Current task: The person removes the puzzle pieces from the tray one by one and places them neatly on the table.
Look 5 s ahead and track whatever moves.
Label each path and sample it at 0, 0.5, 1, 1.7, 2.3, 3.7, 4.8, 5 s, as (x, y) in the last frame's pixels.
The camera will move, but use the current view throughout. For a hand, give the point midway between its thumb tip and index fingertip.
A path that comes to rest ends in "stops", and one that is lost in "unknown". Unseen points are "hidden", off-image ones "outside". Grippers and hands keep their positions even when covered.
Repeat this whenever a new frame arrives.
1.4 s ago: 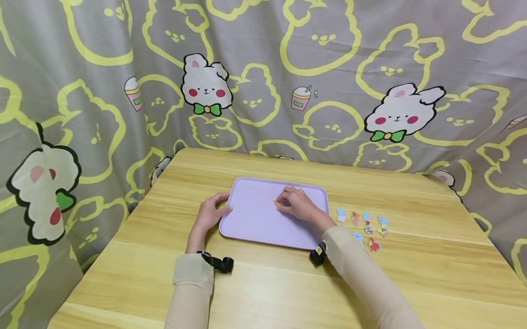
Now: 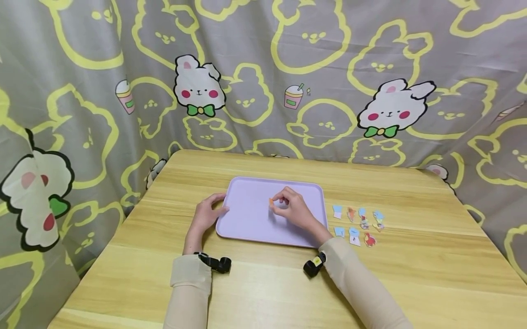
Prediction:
small orange puzzle piece: (271, 202) (279, 203) (294, 204) (314, 206) (334, 212) (372, 227) (384, 235) (384, 235)
right hand: (272, 205) (280, 206) (295, 207) (316, 211) (336, 216) (376, 232) (388, 242) (388, 243)

